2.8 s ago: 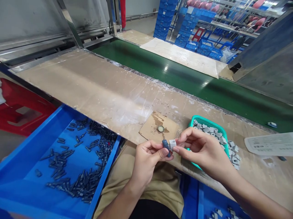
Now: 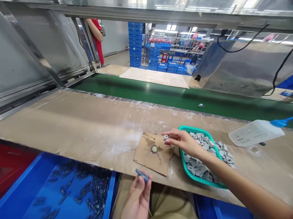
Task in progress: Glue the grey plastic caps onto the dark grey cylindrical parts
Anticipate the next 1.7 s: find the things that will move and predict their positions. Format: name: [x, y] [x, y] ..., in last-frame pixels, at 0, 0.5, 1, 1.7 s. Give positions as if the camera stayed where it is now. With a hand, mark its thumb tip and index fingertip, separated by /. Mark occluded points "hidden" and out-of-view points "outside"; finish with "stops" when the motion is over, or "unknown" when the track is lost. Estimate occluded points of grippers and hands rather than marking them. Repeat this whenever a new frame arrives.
grey plastic cap: [166, 137] [154, 148] [157, 142] [168, 158]
dark grey cylindrical part: [142, 175] [140, 175] [147, 169] [163, 161]
left hand: [145, 179]/[142, 171] [141, 180]/[139, 173] [148, 173]/[147, 170] [166, 163]/[164, 160]
right hand: [166, 141]/[162, 135] [157, 148]/[152, 147] [158, 144]/[154, 138] [169, 162]/[165, 155]

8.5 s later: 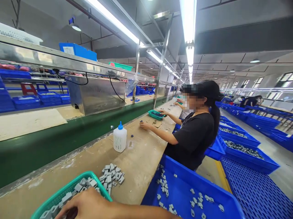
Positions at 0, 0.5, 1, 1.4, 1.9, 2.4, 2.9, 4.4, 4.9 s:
grey plastic cap: hidden outside hidden hidden hidden hidden hidden [55, 177] [55, 177]
dark grey cylindrical part: hidden hidden hidden hidden hidden outside outside [53, 179] [53, 179]

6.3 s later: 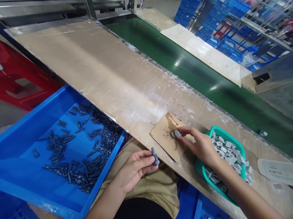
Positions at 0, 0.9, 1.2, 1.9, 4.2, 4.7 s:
grey plastic cap: [177, 133] [195, 154] [199, 161] [237, 167] [272, 116] [272, 116]
dark grey cylindrical part: [155, 156] [173, 151] [178, 156] [180, 155] [272, 118] [272, 118]
left hand: [155, 158]/[154, 155] [177, 153]/[179, 152] [185, 158]/[186, 155] [202, 164]/[198, 158] unknown
right hand: [180, 137]/[179, 130] [194, 161]/[196, 153] [196, 165]/[198, 156] [220, 169]/[227, 160] [221, 142]/[223, 139] [239, 143]/[228, 133]

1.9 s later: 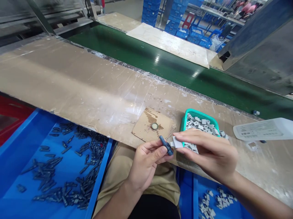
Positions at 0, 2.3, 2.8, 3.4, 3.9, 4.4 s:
grey plastic cap: [177, 142] [225, 90] stops
dark grey cylindrical part: [166, 145] [225, 91] stops
grey plastic cap: hidden hidden [210, 115] [161, 121] [152, 125] [152, 124]
dark grey cylindrical part: hidden hidden hidden [85, 165] [117, 161] [130, 160]
right hand: [180, 148]/[177, 139] [196, 122]/[197, 120] [203, 120]/[196, 114] [163, 125]/[160, 121] [157, 129]/[155, 122] [157, 128]/[154, 119]

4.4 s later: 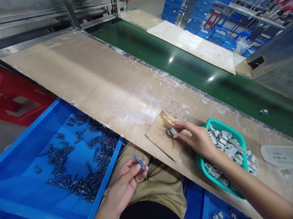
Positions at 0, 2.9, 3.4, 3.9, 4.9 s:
grey plastic cap: [174, 131] [282, 106] stops
dark grey cylindrical part: [140, 162] [281, 108] stops
grey plastic cap: hidden hidden [231, 120] [199, 126] [173, 132]
dark grey cylindrical part: hidden hidden hidden [116, 152] [152, 153]
right hand: [175, 135]/[173, 124] [212, 123]/[211, 122] [232, 124]/[228, 118] [200, 132]/[191, 121] [175, 135]/[170, 129]

